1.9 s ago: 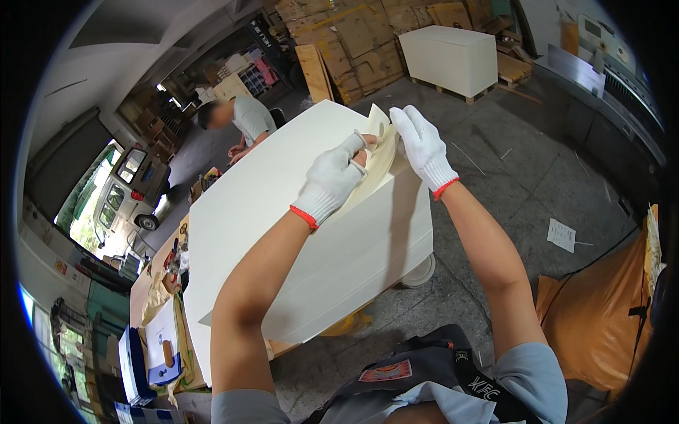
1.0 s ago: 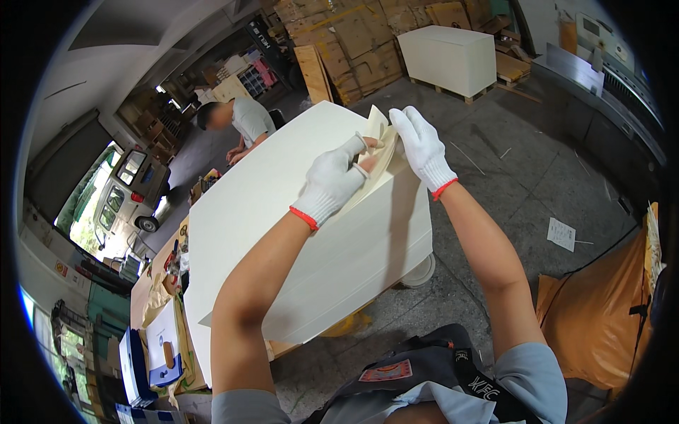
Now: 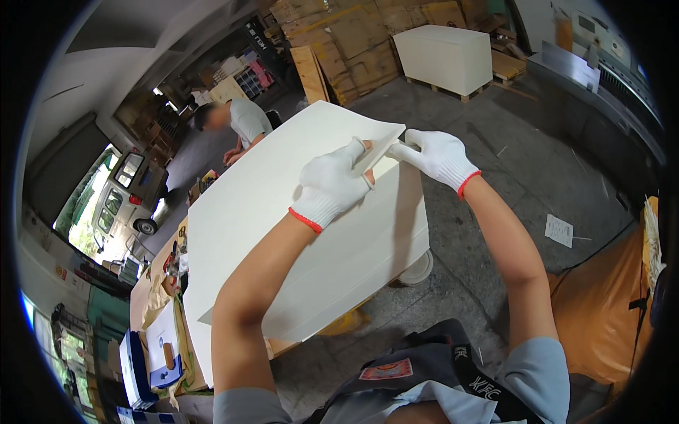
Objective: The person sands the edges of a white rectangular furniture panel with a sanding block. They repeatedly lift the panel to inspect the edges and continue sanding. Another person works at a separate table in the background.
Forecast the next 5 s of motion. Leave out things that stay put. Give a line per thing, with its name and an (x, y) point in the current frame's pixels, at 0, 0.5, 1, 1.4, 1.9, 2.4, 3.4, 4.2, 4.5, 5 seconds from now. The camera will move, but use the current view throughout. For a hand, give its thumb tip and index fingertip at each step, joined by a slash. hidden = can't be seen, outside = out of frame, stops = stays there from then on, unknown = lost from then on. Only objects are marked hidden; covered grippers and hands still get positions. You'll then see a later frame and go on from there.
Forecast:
batch of large white paper sheets: (269, 183) (262, 188) (262, 186) (262, 186) (260, 187) (262, 186) (262, 187) (254, 229) (301, 266) (174, 313)
left hand: (369, 171)/(371, 141) (364, 158)/(360, 139) (366, 161)/(361, 141) (368, 163)/(365, 145) (362, 155)/(363, 138) (377, 167)/(370, 143) (372, 168)/(374, 142) (271, 299)/(294, 287) (251, 321)/(269, 316) (201, 387)/(197, 376)
right hand: (395, 148)/(419, 153) (377, 113)/(390, 131) (390, 110)/(394, 132) (390, 112)/(395, 132) (388, 113)/(390, 130) (390, 114)/(391, 126) (393, 113)/(397, 128) (370, 172)/(361, 171) (490, 160)/(471, 163) (252, 237)/(240, 219)

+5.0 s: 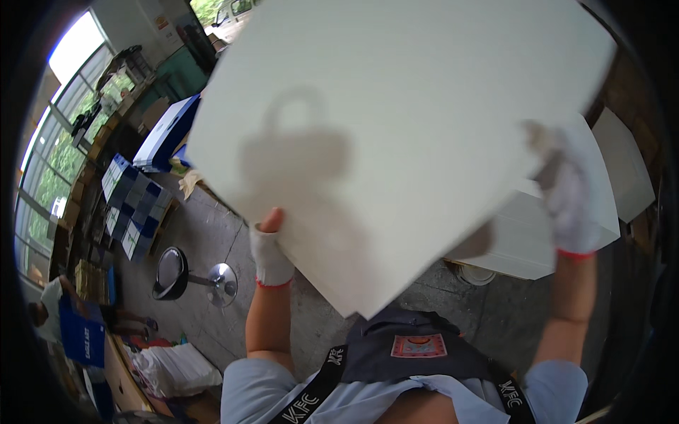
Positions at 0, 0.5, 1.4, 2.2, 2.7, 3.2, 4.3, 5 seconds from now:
batch of large white paper sheets: (393, 122) (313, 150) (380, 159) stops
batch of large white paper sheets: hidden (498, 139) (498, 139) (501, 118) stops
left hand: (276, 213)/(280, 197) (294, 198)/(293, 195) (565, 182)/(581, 172) (584, 190)/(590, 182) (588, 201)/(593, 181) (588, 206)/(590, 187) (590, 202)/(596, 186) (594, 206)/(598, 195)
right hand: (549, 163)/(533, 133) (341, 195)/(348, 207) (599, 230)/(590, 223) (620, 185)/(606, 201) (622, 193)/(606, 203) (620, 193)/(606, 205) (620, 201)/(609, 211) (620, 197)/(606, 206)

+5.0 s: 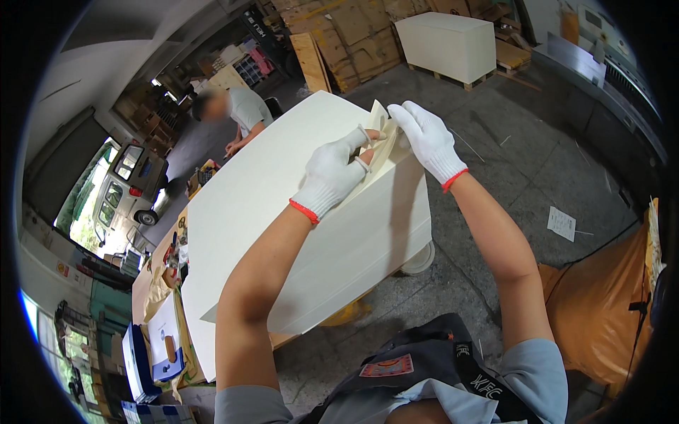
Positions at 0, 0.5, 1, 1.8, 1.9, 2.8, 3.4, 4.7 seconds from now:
right hand: (394, 108)/(400, 128) (404, 114)/(416, 129) (393, 142)/(414, 135) (396, 109)/(401, 130) (395, 111)/(399, 129) (398, 112)/(396, 123) (397, 110)/(399, 129) (391, 119)/(382, 123)

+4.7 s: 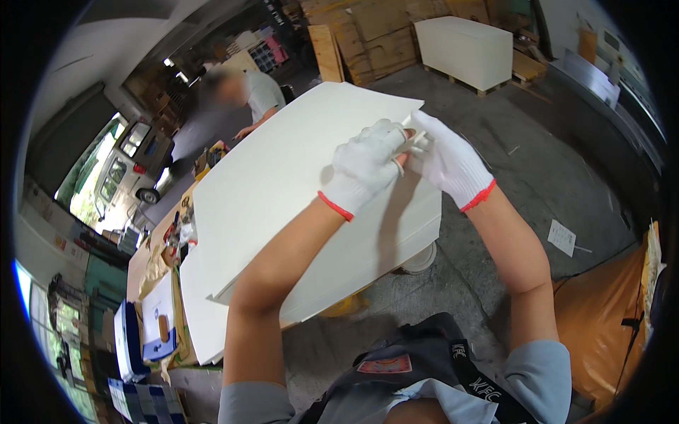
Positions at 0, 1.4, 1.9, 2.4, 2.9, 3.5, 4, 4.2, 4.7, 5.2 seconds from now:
batch of large white paper sheets: (281, 164) (170, 283) (213, 293) (196, 307) stops
batch of large white paper sheets: hidden (290, 185) (290, 185) (290, 185) (290, 185) (289, 163) stops
left hand: (397, 156)/(407, 140) (189, 361)/(186, 348) (238, 337)/(238, 335) (202, 311)/(179, 297) (379, 149)/(377, 137) (395, 152)/(389, 131) (387, 143)/(387, 122) (390, 152)/(387, 135) (393, 146)/(391, 126) (403, 159)/(392, 135)
right hand: (419, 114)/(408, 117) (223, 300)/(201, 286) (249, 310)/(260, 310) (338, 299)/(332, 293) (415, 146)/(441, 144) (417, 105)/(417, 124) stops

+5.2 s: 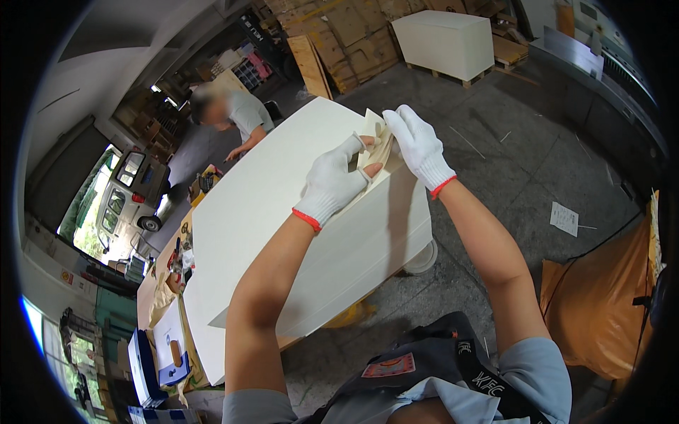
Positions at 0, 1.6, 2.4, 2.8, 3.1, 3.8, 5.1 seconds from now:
left hand: (379, 168)/(366, 144) (378, 169)/(380, 148) (371, 159)/(366, 140) (373, 165)/(364, 143) (366, 161)/(365, 143) (366, 156)/(366, 141) (377, 172)/(380, 148)
right hand: (389, 112)/(396, 129) (410, 124)/(421, 137) (387, 117)/(394, 135) (390, 118)/(396, 135) (391, 119)/(397, 136) (392, 120)/(397, 136) (393, 122)/(403, 130)

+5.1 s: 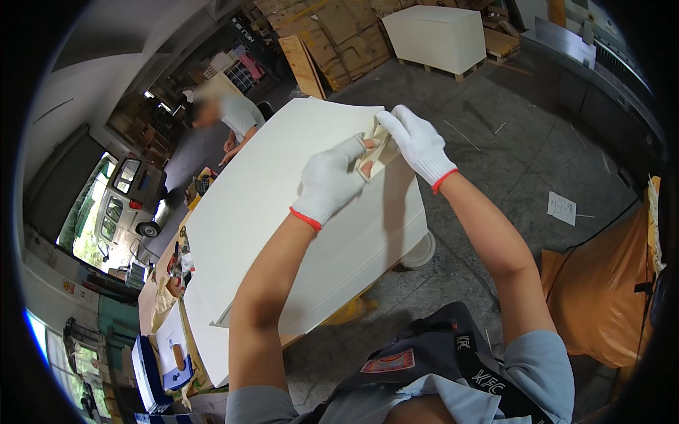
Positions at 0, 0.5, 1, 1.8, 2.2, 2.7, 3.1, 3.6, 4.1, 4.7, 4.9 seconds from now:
batch of large white paper sheets: (263, 184) (255, 206) (295, 264) (160, 320) (218, 320) (203, 332) stops
batch of large white paper sheets: hidden hidden hidden (279, 204) (279, 204) (279, 204) (279, 204) (266, 190) stops
left hand: (367, 166)/(370, 142) (337, 250)/(333, 233) (250, 314)/(273, 305) (196, 377)/(193, 368) (244, 355)/(245, 353) (226, 332)/(198, 315) (350, 157)/(350, 142) (357, 159)/(356, 143) (364, 160)/(356, 138) (367, 162)/(358, 140) (363, 157)/(358, 138)
right hand: (382, 116)/(393, 124) (304, 180)/(302, 179) (437, 176)/(427, 176) (213, 356)/(219, 348) (251, 330)/(259, 332) (326, 313)/(322, 311) (398, 138)/(423, 136) (369, 110)/(383, 132) (379, 111)/(386, 130) stops

